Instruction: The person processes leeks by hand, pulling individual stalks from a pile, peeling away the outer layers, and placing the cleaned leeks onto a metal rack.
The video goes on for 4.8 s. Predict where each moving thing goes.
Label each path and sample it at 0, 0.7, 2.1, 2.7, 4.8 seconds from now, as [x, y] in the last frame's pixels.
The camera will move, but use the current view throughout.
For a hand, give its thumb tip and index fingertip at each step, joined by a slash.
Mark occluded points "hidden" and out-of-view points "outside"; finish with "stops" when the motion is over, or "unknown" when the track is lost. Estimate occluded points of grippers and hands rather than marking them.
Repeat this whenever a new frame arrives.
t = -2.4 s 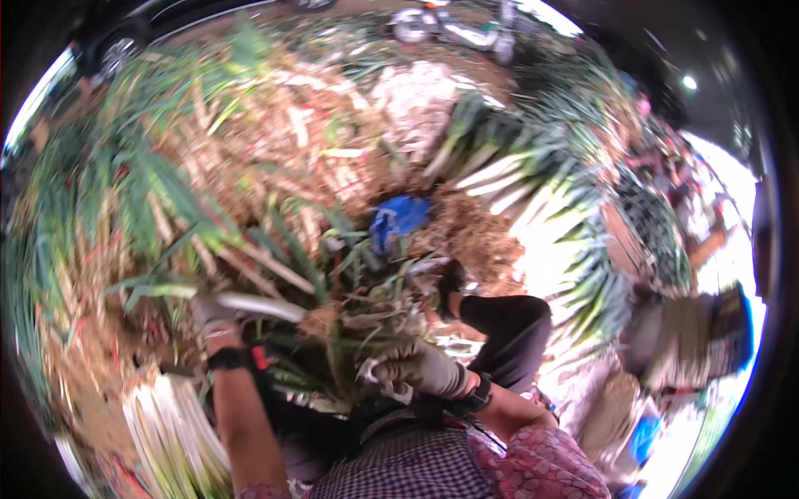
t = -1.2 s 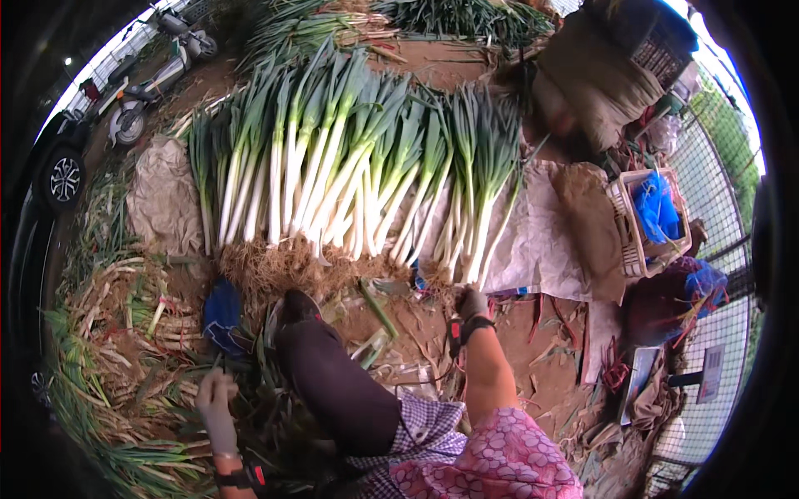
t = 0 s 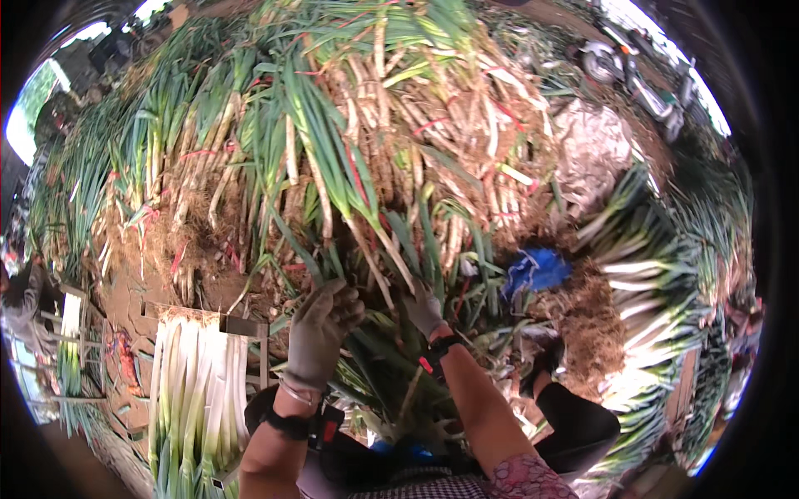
leek with long green leaves: [370, 217] [375, 295] [283, 301] [338, 305] [292, 296]
left hand: [325, 292]/[341, 283] [356, 265]/[386, 262] [261, 273]/[284, 276] [343, 301]/[359, 284] [297, 282]/[309, 277]
right hand: [402, 296]/[410, 273] [438, 392]/[444, 377] [471, 394]/[472, 381] [366, 347]/[378, 333] [463, 367]/[469, 350]

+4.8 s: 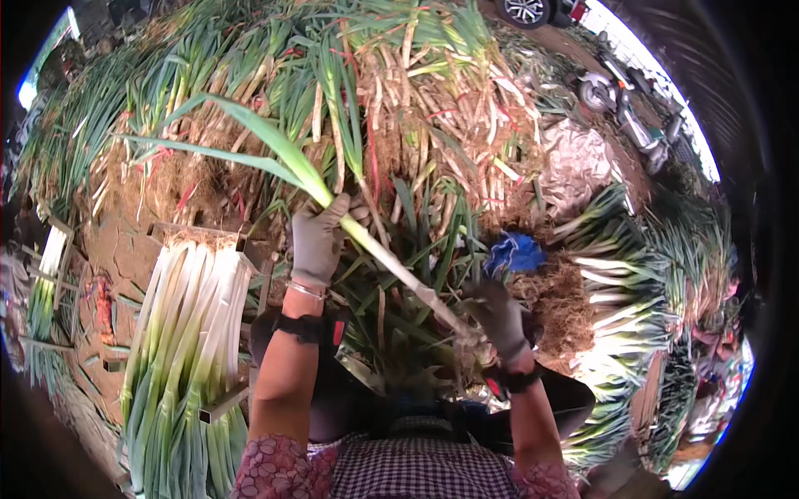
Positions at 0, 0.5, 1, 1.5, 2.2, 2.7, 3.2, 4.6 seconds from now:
leek with long green leaves: [335, 210] [359, 215] [330, 210] [341, 205] [339, 223] [327, 230] [294, 219] [371, 204]
left hand: [345, 195]/[352, 197] [360, 201]/[368, 203] [328, 189]/[332, 188] [319, 180]/[345, 182] [308, 189]/[334, 210] [296, 187]/[315, 213] [240, 192]/[266, 188] [362, 192]/[366, 191]
right hand: [463, 304]/[470, 289] [380, 272]/[394, 267] [462, 352]/[460, 344] [387, 264]/[394, 261] [374, 274]/[382, 268] [410, 320]/[406, 304] [546, 322]/[538, 319] [428, 259]/[446, 240]

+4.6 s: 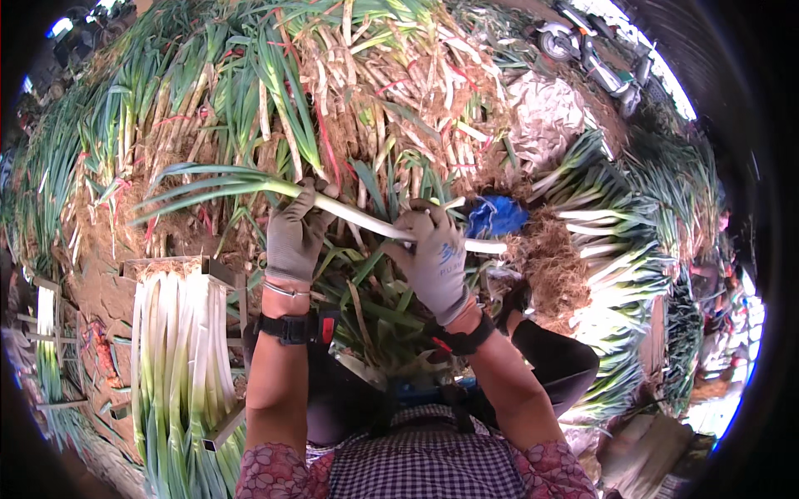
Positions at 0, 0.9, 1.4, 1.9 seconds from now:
leek with long green leaves: [318, 200] [312, 235] [333, 265] [327, 268]
left hand: [307, 188]/[313, 186] [305, 211]/[310, 209] [325, 231]/[337, 224] [319, 236]/[334, 232]
right hand: [391, 246]/[406, 222] [401, 243]/[409, 234] [421, 301]/[432, 282] [421, 299]/[438, 295]

